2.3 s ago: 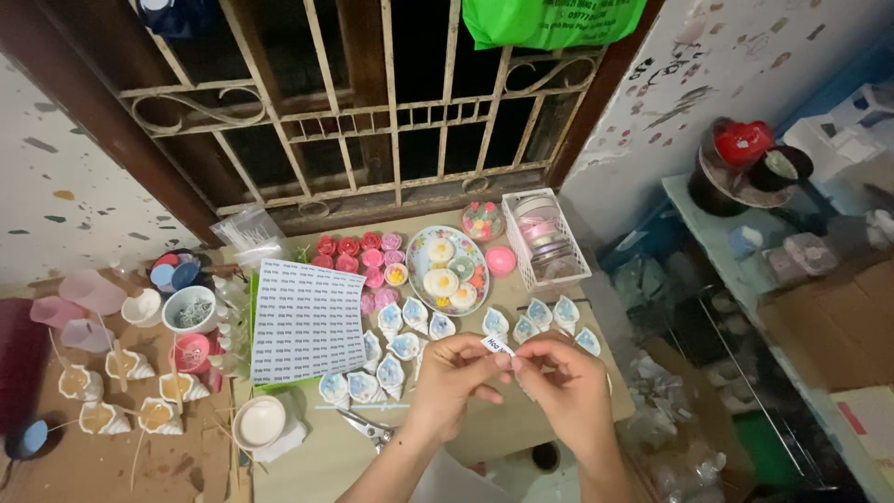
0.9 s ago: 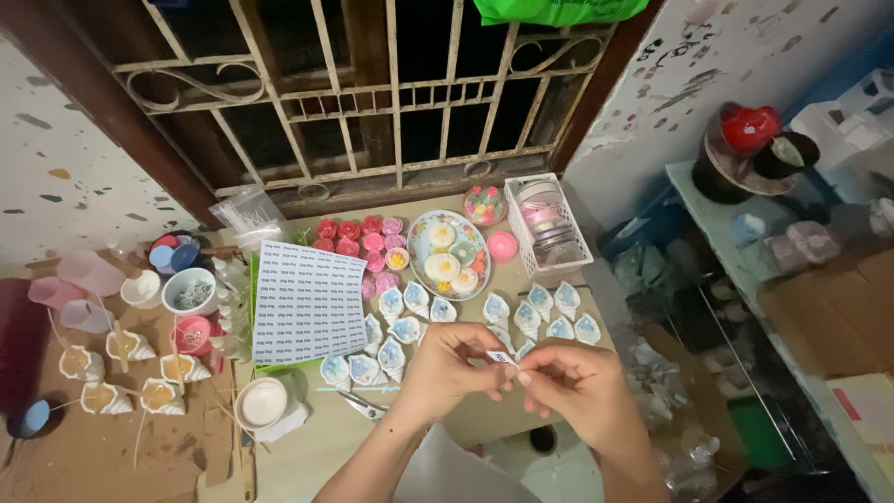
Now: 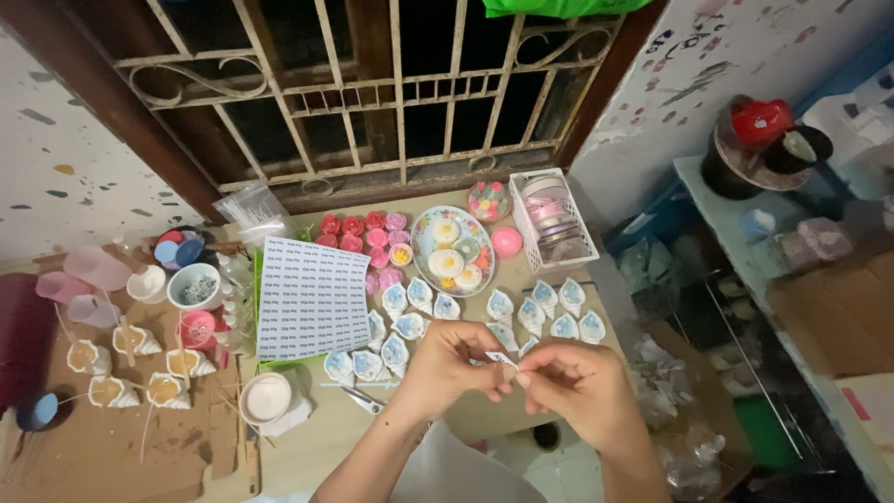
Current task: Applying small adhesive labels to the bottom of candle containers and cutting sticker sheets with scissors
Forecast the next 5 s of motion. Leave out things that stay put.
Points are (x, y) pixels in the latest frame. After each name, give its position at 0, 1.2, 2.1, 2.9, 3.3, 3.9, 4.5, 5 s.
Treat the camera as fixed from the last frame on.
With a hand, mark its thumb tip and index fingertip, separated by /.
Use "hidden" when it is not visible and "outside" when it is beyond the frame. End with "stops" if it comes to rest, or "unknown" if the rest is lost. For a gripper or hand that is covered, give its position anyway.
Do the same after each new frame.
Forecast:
white shell candle with blue wax: hidden hidden hidden (572, 381) (572, 381) (572, 381) (571, 374) (650, 354)
small white printed label: (501, 359) (500, 367) (501, 344) (408, 344) (442, 328) (564, 411) (665, 478) (677, 370)
left hand: (511, 373)/(496, 367) (508, 382)/(496, 377) (500, 360)/(477, 338) (431, 332)/(432, 327) (424, 337)/(428, 335) (492, 370)/(493, 365) (565, 401)/(562, 359) (612, 335)/(644, 342)
right hand: (527, 383)/(526, 377) (524, 392)/(523, 382) (518, 370)/(517, 365) (508, 344)/(506, 351) (484, 363)/(483, 363) (505, 387)/(514, 373) (657, 463)/(662, 473) (698, 392)/(689, 377)

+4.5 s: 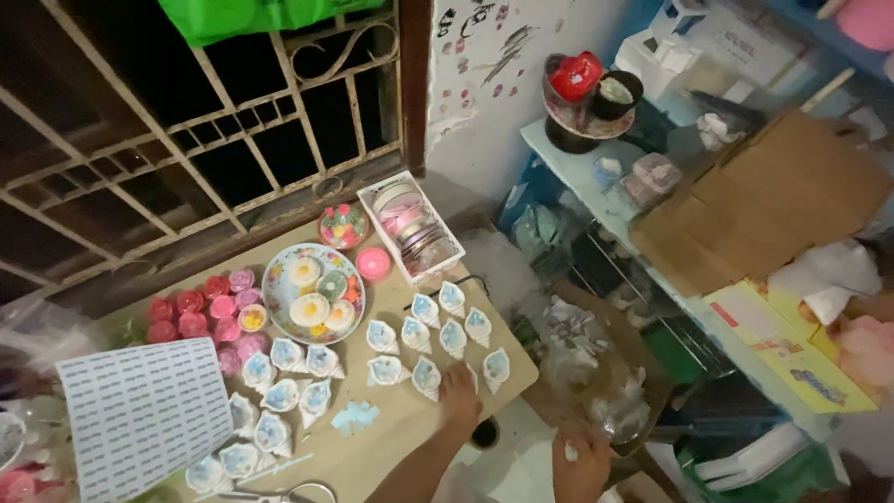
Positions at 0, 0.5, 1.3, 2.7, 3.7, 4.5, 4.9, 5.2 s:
white shell candle with blue wax: (465, 377) (494, 354) (474, 361) (465, 365) (440, 384) (440, 384) (440, 384) hidden
small white printed label: (570, 451) (533, 354) (487, 367) hidden hidden hidden hidden hidden
small white printed label: hidden hidden hidden hidden (366, 418) (328, 433) (313, 406) (325, 420)
left hand: (476, 401)/(461, 361) (465, 340)/(504, 333) (453, 366)/(494, 320) (477, 379)/(461, 352) (329, 498)/(322, 491) (300, 439)/(317, 435) (309, 418)/(296, 401) (315, 426)/(311, 416)
right hand: (561, 438)/(567, 447) (556, 370)/(545, 357) (487, 373)/(497, 362) (564, 438)/(570, 424) (370, 429)/(364, 409) (326, 419)/(318, 412) (333, 418)/(327, 390) (345, 409)/(340, 403)

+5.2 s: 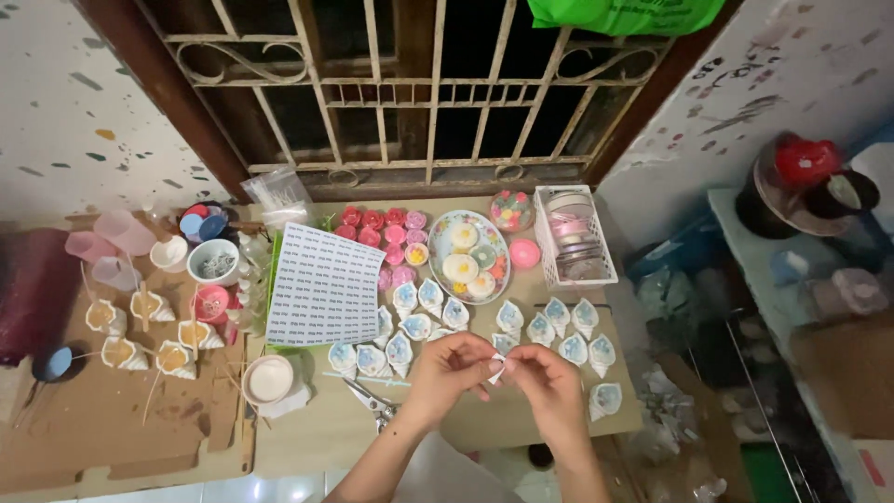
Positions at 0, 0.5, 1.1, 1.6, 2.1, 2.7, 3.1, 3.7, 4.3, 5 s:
small white printed label: (497, 367) (493, 360) (490, 385) (494, 395) (493, 398) (495, 402) (493, 385) (506, 380) (506, 383) (440, 326)
left hand: (495, 369)/(493, 359) (495, 367)/(501, 359) (495, 392)/(496, 381) (493, 402)/(495, 392) (489, 402)/(493, 396) (487, 405)/(496, 399) (494, 400)/(488, 369) (500, 394)/(503, 380) (497, 397)/(503, 382) (423, 333)/(425, 325)
right hand: (512, 367)/(507, 360) (505, 380)/(506, 369) (505, 396)/(499, 389) (506, 405)/(503, 401) (508, 409)/(506, 403) (509, 415)/(506, 407) (512, 406)/(508, 402) (514, 393)/(513, 384) (512, 396)/(511, 385) (495, 361)/(494, 366)

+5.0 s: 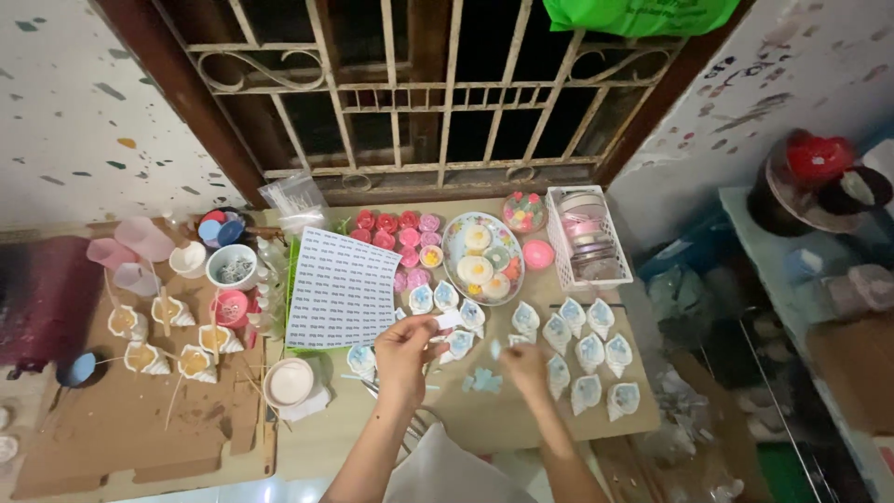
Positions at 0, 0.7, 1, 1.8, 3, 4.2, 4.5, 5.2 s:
white shell candle with blue wax: (623, 400) (623, 400) (623, 400) (617, 388) (748, 329) (673, 349) (600, 390) (616, 393)
small white printed label: (448, 320) hidden hidden (714, 458) (761, 345) hidden hidden hidden
left hand: (433, 327)/(434, 320) (476, 351)/(481, 355) (524, 371)/(529, 374) (622, 406)/(604, 367) (706, 323)/(746, 309) (692, 365)/(675, 313) (612, 261)/(610, 224) (446, 293)/(451, 280)
right hand: (503, 357)/(502, 361) (489, 366)/(494, 349) (545, 384)/(551, 375) (724, 470)/(726, 468) (764, 350)/(785, 352) (655, 355)/(670, 350) (589, 398)/(608, 392) (464, 370)/(485, 340)

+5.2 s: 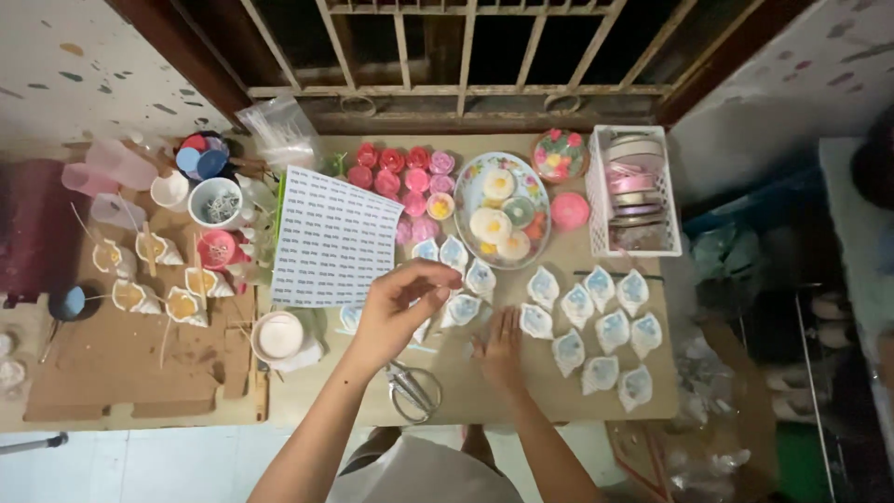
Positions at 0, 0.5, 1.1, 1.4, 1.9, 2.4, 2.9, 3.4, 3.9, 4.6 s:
bunch of light blue backing paper scraps: hidden hidden hidden hidden (434, 352) (399, 335) (408, 329) (364, 317) (360, 315) (382, 324)
thin pale paper strip: (370, 339) (370, 339) (370, 339) (370, 339) (370, 339) (370, 339) (370, 339) (370, 339) (407, 337) (370, 307)
left hand: (451, 293)/(459, 276) (409, 322)/(416, 317) (409, 359)/(417, 333) (430, 331)/(437, 333) (449, 328)/(458, 328) (398, 314)/(427, 297) (404, 310)/(432, 296) (360, 297)/(387, 280) (357, 296)/(383, 280) (381, 298)/(401, 287)
right hand: (472, 338)/(498, 309) (471, 326)/(481, 305) (464, 331)/(472, 320) (476, 327)/(481, 321) (430, 338)/(426, 332) (497, 372)/(507, 366) (426, 331)/(428, 319) (420, 347)/(418, 333) (425, 352)/(425, 339) (393, 328)/(392, 323)

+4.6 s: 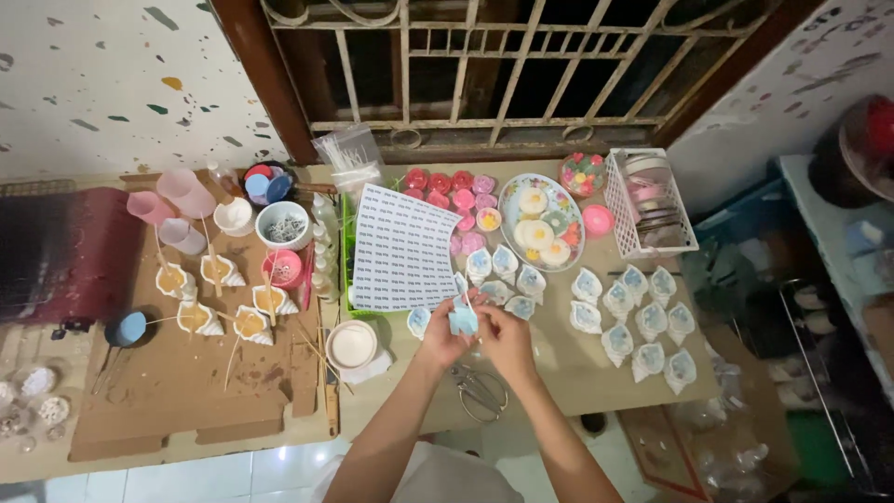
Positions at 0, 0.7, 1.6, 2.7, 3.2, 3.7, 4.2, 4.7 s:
metal scissors: (472, 386) (461, 387) (571, 369) stops
bunch of light blue backing paper scraps: (462, 320) hidden hidden hidden hidden hidden (448, 431) hidden
thin pale paper strip: (465, 298) (437, 316) (445, 263) (415, 293) (430, 367) (442, 424) (451, 470) hidden
left hand: (456, 299)/(473, 287) (441, 283)/(442, 288) (424, 275)/(420, 298) (407, 307)/(402, 329) (445, 443)/(443, 430) unknown
right hand: (479, 320)/(476, 315) (467, 401)/(474, 385) (564, 386)/(578, 392) (458, 381)/(465, 351) (469, 383)/(458, 355) (457, 392)/(439, 362) (465, 462)/(455, 427) outside

